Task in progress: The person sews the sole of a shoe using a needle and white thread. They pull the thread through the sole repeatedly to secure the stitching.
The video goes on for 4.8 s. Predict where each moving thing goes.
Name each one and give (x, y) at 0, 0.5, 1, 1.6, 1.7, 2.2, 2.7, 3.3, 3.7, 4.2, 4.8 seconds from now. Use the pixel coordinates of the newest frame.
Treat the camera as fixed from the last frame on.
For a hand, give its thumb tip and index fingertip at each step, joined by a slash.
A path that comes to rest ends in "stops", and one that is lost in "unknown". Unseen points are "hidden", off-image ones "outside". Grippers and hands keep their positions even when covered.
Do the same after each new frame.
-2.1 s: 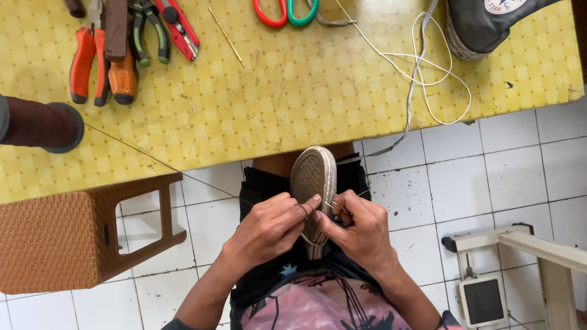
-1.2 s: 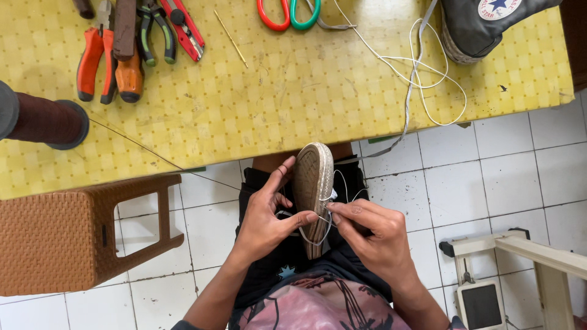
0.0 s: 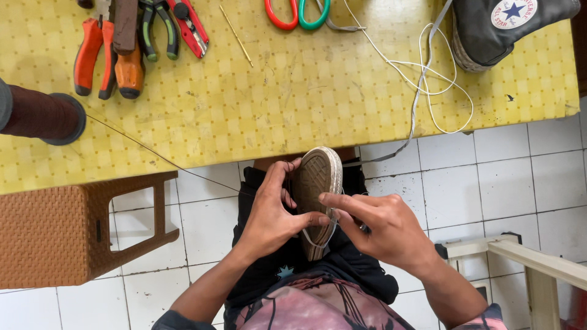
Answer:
black sneaker with brown sole: (320, 199) (318, 202) (318, 203) (320, 201) (321, 200) (323, 202) (328, 204) (328, 202) (353, 210) (330, 203) (311, 211)
wooden-handled stitching awl: (358, 223) (352, 215) (336, 208) (338, 207) (339, 206) hidden hidden (402, 232) (407, 193) (370, 226) (355, 211)
left hand: (330, 219)/(304, 168) (328, 225)/(297, 166) (305, 230)/(303, 237) (323, 214)/(324, 210) (323, 216)/(324, 208) (322, 212)/(320, 213) (350, 225)/(349, 184) (332, 221)/(331, 164) (303, 206)/(294, 217) (340, 242)/(330, 214) (321, 223)/(310, 195)
right hand: (337, 212)/(322, 199) (334, 206)/(322, 196) (348, 215)/(356, 219) (343, 213)/(358, 216) (351, 213)/(357, 217) (360, 203)/(348, 211) (352, 206)/(345, 209) (384, 223)/(394, 222) (421, 193)/(413, 197) (389, 215)/(386, 224) (359, 190)/(357, 196)

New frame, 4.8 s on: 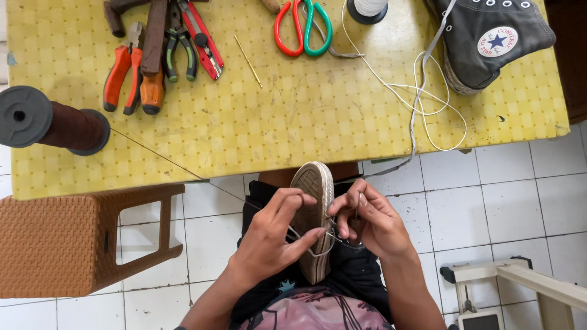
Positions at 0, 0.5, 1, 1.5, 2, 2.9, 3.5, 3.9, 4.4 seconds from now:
wooden-handled stitching awl: (355, 220) (364, 240) (365, 248) hidden hidden hidden hidden (329, 239) (346, 247)
white stitching thread: (343, 182) (343, 182) (343, 182) (358, 205) (351, 207) (377, 224) (325, 222) (323, 221) (361, 222)
dark brown thread: (191, 173) (196, 172) (197, 171) (201, 173) (196, 173) (195, 172) (183, 165) (178, 166) (188, 169)
left hand: (322, 230)/(312, 203) (333, 229)/(297, 234) (333, 220)/(299, 230) (327, 222)/(298, 234) (319, 218)/(295, 235) (313, 221)/(293, 229) (300, 205)/(282, 221) (252, 175)/(247, 195) (273, 225)/(292, 231)
right hand: (358, 200)/(357, 206) (359, 213)/(350, 220) (354, 222)/(351, 237) (348, 223)/(346, 216) (336, 220)/(333, 214) (435, 225)/(434, 198) (311, 226)/(332, 229) (307, 225)/(331, 234) (325, 253)/(334, 259)

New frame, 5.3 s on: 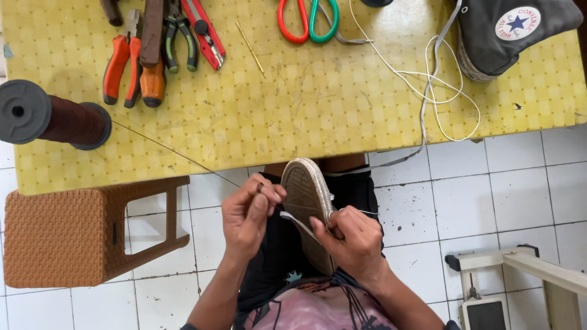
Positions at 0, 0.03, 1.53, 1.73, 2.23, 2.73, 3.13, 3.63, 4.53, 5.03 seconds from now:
black sneaker with brown sole: (309, 211) (309, 211) (302, 214) (304, 218) (319, 197) (289, 142) (288, 137) (290, 138) (291, 136) (294, 131)
white stitching thread: (367, 212) (367, 212) (365, 216) (372, 219) (361, 177) (340, 100) (335, 98) (339, 103) (338, 102) (344, 90)
dark brown thread: (183, 157) (184, 158) (187, 167) (188, 172) (169, 130) (149, 119) (151, 128) (148, 120) stops
left hand: (260, 194)/(274, 199) (267, 203)/(280, 203) (291, 224)/(302, 224) (291, 229)/(299, 217) (273, 208)/(274, 169) (272, 106)/(259, 83) (268, 94)/(253, 82) (273, 97)/(259, 81) (272, 100)/(263, 80) (257, 104)/(255, 70)
right hand: (312, 217)/(332, 231) (312, 218)/(332, 231) (304, 216)/(321, 231) (303, 225)/(328, 225) (336, 200)/(361, 174) (326, 116)/(330, 98) (327, 119)/(327, 95) (332, 113)/(331, 103) (330, 116)/(332, 107) (336, 102)/(337, 95)

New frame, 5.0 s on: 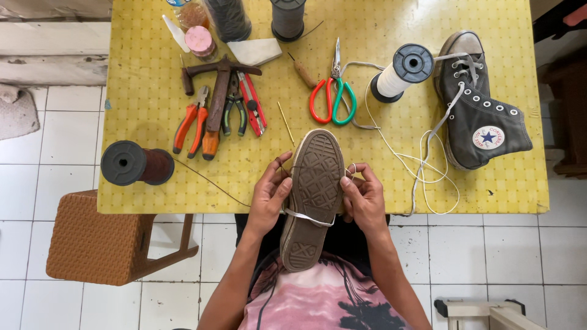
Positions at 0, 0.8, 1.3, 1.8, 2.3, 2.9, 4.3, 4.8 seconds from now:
black sneaker with brown sole: (313, 199) (309, 199) (310, 199) (321, 208) (326, 212) (323, 212) stops
wooden-handled stitching awl: hidden hidden hidden hidden (409, 203) hidden (359, 234) (359, 234)
white stitching thread: (352, 170) (345, 167) (349, 172) (340, 187) (338, 204) stops
dark brown thread: (215, 184) (210, 183) (212, 187) (231, 171) (231, 180) (235, 175) (233, 170) (233, 170)
left hand: (290, 180)/(291, 154) (290, 178)/(288, 152) (290, 180)/(291, 158) (334, 211)/(317, 182) (328, 226)/(316, 200) (329, 223)/(316, 162) (329, 224)/(319, 158) (328, 220)/(320, 157)
right hand: (345, 180)/(347, 174) (341, 175)/(344, 168) (342, 182)/(348, 175) (336, 198)/(337, 194) (394, 191)/(403, 184) (350, 252)/(333, 233) (347, 223)/(335, 207) (347, 222)/(334, 206)

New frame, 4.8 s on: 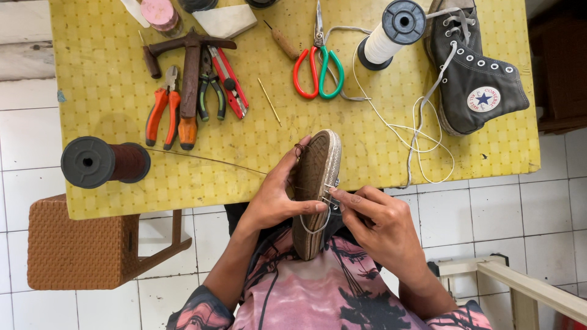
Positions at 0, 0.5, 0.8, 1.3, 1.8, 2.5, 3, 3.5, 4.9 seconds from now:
wooden-handled stitching awl: (360, 217) (362, 217) (346, 202) (363, 207) (366, 208) (363, 195) (365, 195) (363, 199) (343, 197)
dark brown thread: (216, 160) (216, 161) (216, 161) (216, 162) (220, 162) (218, 163) (218, 161) (213, 159) (210, 180)
left hand: (326, 206)/(310, 137) (330, 208)/(312, 136) (338, 207)/(319, 134) (336, 210)/(318, 132) (336, 209)/(315, 133) (342, 212)/(317, 135) (344, 211)/(320, 135) (335, 212)/(318, 137) (327, 198)/(329, 197)
right hand: (346, 206)/(330, 189) (349, 205)/(334, 191) (354, 204)/(340, 190) (352, 196)/(339, 197) (354, 197)/(341, 195) (352, 188)/(329, 173) (345, 187)/(333, 174) (346, 193)/(345, 180) (350, 194)/(352, 197)

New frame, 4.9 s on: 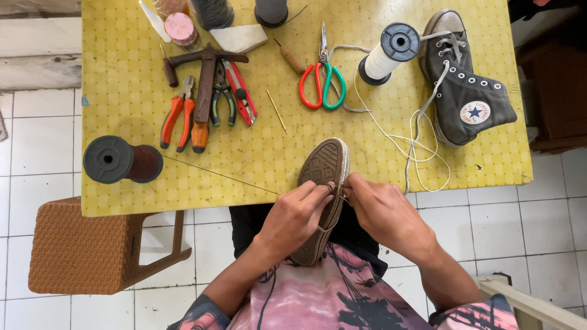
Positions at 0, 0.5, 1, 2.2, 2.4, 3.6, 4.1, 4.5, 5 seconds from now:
black sneaker with brown sole: (322, 197) (320, 195) (330, 188) (334, 191) (335, 191) (330, 194) stops
wooden-handled stitching awl: (345, 196) hidden hidden (375, 207) (378, 207) (371, 196) hidden hidden hidden
white stitching thread: (349, 171) (349, 171) (349, 171) hidden hidden (356, 172) (363, 158) (401, 169) (354, 170)
dark brown thread: (222, 175) (226, 174) (233, 168) (239, 154) stops
left hand: (331, 196)/(332, 195) (346, 202)/(331, 191) (350, 184)/(337, 165) (336, 191)/(343, 172) (342, 189)/(346, 170) (337, 188)/(320, 160) (326, 185)/(310, 165) (326, 184)/(316, 171) (324, 184)/(316, 173)
right hand: (352, 193)/(354, 196) (354, 193)/(340, 190) (368, 191)/(354, 193) (387, 182)/(383, 188) (388, 183)/(383, 191) (356, 182)/(354, 181) (381, 159)/(382, 160) (464, 169)/(467, 158) (359, 175)/(351, 181)

